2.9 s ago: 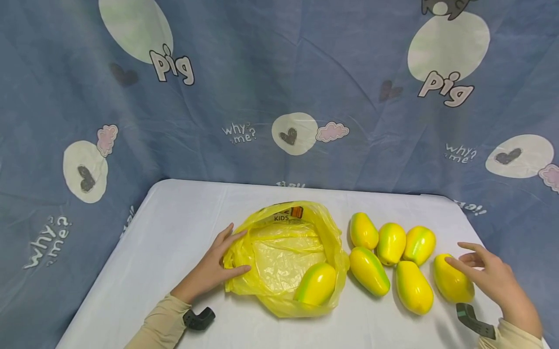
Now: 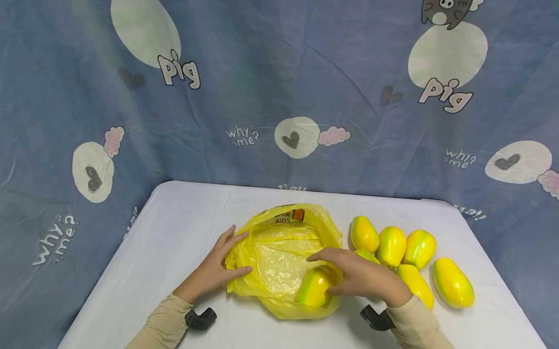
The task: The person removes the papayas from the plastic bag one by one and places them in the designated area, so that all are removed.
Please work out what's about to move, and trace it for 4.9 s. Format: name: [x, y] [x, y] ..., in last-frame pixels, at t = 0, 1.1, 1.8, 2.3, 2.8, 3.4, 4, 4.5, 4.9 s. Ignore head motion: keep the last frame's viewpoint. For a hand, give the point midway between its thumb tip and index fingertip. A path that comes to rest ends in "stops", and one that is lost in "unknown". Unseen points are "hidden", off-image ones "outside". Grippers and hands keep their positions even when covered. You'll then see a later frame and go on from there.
yellow papaya with green stripe: [316, 288] [309, 292] [305, 290] [309, 273] [319, 270] [341, 283] [365, 294] [383, 304] [387, 309]
right hand: [309, 275] [299, 282] [296, 290] [297, 274] [306, 269] [327, 281] [348, 289] [364, 301] [371, 306]

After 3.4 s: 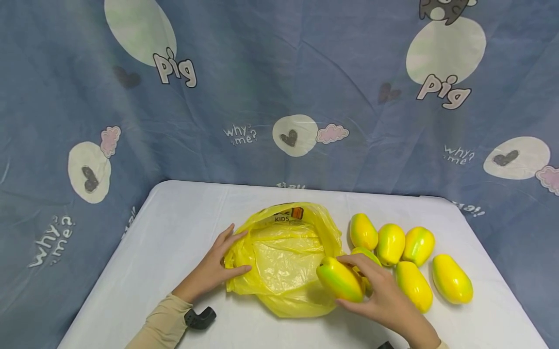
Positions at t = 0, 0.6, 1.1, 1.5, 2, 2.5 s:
yellow papaya with green stripe: [341, 281] [364, 291] [382, 301] [386, 306] [390, 309] [392, 307]
right hand: [326, 279] [347, 287] [363, 299] [370, 303] [375, 307] [378, 306]

